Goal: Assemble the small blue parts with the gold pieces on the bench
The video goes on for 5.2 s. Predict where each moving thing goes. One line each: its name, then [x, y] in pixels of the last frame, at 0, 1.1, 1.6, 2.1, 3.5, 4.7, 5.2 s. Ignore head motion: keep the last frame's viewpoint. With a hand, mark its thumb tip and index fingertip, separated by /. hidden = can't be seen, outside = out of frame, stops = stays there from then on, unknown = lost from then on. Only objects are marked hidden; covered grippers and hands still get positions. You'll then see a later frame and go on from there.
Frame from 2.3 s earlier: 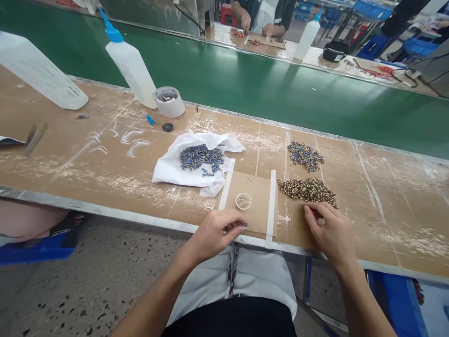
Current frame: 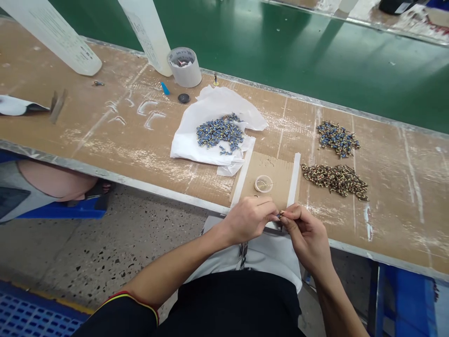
left hand: [278, 216]/[274, 221] [278, 213]/[274, 220] [279, 214]/[275, 219] [283, 216]/[279, 220] [216, 141]/[214, 141] [203, 156]/[208, 155] [212, 175]/[212, 179]
right hand: [284, 217]/[285, 225] [284, 217]/[282, 222] [286, 217]/[282, 218] [290, 217]/[286, 214] [368, 183]/[358, 180] [349, 208]/[344, 207] [350, 208]/[347, 206]

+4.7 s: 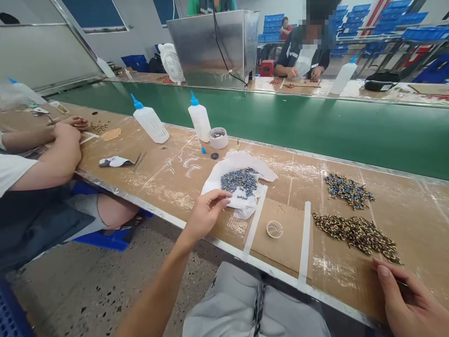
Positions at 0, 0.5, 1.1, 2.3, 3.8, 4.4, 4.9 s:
small blue part: hidden [235, 217] [269, 254] [277, 254] [277, 248] stops
thin wooden toothpick: hidden hidden hidden [282, 229] [288, 244] [286, 245] [285, 247]
left hand: [229, 200]/[232, 198] [234, 215]/[234, 218] [270, 250]/[268, 254] [276, 256]/[280, 258] [279, 251]/[279, 253] stops
right hand: [380, 269]/[378, 267] [382, 269]/[381, 267] [299, 279]/[298, 264] [287, 232]/[283, 230] [302, 243]/[299, 242] [294, 247]/[292, 244] [290, 249]/[289, 244]

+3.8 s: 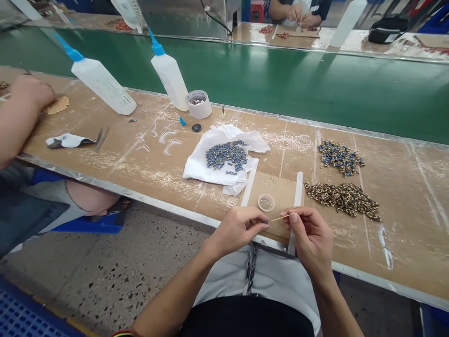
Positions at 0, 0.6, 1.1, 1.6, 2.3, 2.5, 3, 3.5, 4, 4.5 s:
small blue part: [267, 222] [267, 223] [268, 223] [267, 222] hidden hidden hidden [277, 229] [281, 227] [280, 231]
small gold piece: hidden hidden hidden hidden hidden hidden [336, 209] [321, 222] [286, 226] [285, 229]
thin wooden toothpick: [279, 218] [276, 219] [275, 221] [278, 218] [312, 195] hidden hidden hidden hidden hidden
left hand: [269, 226]/[269, 226] [267, 226]/[267, 228] [267, 227]/[267, 229] [266, 227]/[268, 227] [263, 223]/[265, 224] [263, 223]/[265, 224] [263, 224]/[266, 226] [276, 232]/[279, 232] stops
right hand: [293, 216]/[290, 215] [284, 220]/[283, 217] [280, 222]/[279, 218] [290, 220]/[289, 215] [318, 211]/[314, 199] [348, 214]/[344, 208] [342, 216]/[334, 210] [326, 225]/[322, 219] [289, 233]/[288, 228] [286, 234]/[285, 234]

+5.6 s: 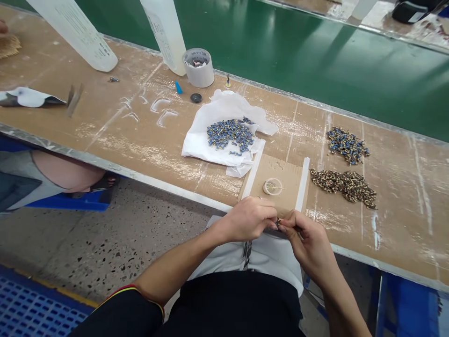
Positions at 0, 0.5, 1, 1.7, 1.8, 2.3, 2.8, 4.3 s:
small gold piece: [280, 221] [286, 218] [283, 220] [280, 221] [283, 220] stops
left hand: [273, 222]/[270, 226] [281, 222]/[277, 224] [276, 219]/[272, 225] [275, 222]/[271, 227] [279, 222]/[274, 226] [281, 219]/[277, 223] [278, 219]/[273, 226] [277, 218]/[274, 227]
right hand: [283, 224]/[288, 236] [288, 224]/[288, 228] [286, 225]/[293, 236] [284, 224]/[287, 235] [285, 224]/[286, 230] [290, 222]/[290, 221] [287, 222]/[285, 229] [288, 220]/[288, 230]

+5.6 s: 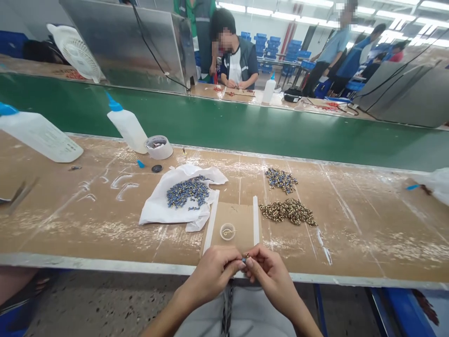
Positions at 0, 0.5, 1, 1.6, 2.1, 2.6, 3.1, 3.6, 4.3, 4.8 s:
small blue part: [244, 260] hidden hidden [343, 211] [346, 234] [296, 248] [259, 266] [256, 261] stops
small gold piece: [247, 256] [296, 185] [298, 184] [351, 216] [356, 239] [303, 246] [262, 262] [259, 256] stops
left hand: [244, 262]/[241, 277] [237, 262]/[241, 268] [237, 258]/[239, 266] [237, 256]/[241, 261] [237, 255]/[242, 259] [246, 272]/[254, 271] [258, 270]/[254, 280] [255, 265]/[250, 275] stops
right hand: [247, 262]/[245, 266] [296, 185]/[297, 193] [300, 184]/[298, 187] [352, 219]/[355, 216] [363, 241]/[362, 243] [307, 249]/[305, 246] [265, 267]/[264, 269] [261, 260]/[259, 261] [262, 261]/[263, 270] [261, 260]/[264, 272]

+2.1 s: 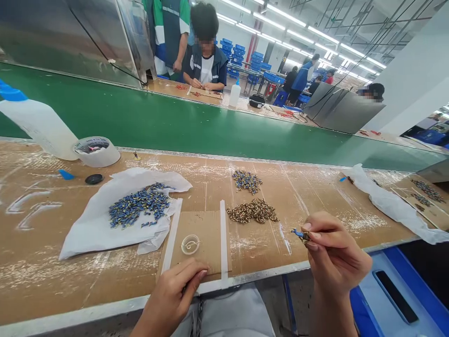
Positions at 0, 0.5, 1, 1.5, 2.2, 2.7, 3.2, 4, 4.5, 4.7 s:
small blue part: [297, 233] [259, 253] [226, 279] [223, 274] [225, 275] [224, 275] [226, 271] hidden hidden hidden
small gold piece: [305, 237] [265, 250] [229, 274] [226, 268] [227, 270] [226, 270] [229, 267] hidden hidden hidden
left hand: [203, 273]/[208, 276] [212, 290]/[221, 287] [225, 284]/[222, 297] [222, 279]/[217, 293] [222, 278]/[219, 294] [222, 279]/[218, 294] [224, 278]/[221, 288] [144, 231]/[145, 222] [143, 229]/[146, 230] [143, 231]/[146, 232]
right hand: [310, 237]/[309, 240] [269, 252]/[267, 250] [231, 280]/[231, 282] [228, 272]/[227, 273] [230, 273]/[231, 282] [228, 272]/[231, 284] [231, 263]/[228, 268] [259, 183]/[261, 187] [290, 217]/[289, 212] [302, 236]/[302, 220]

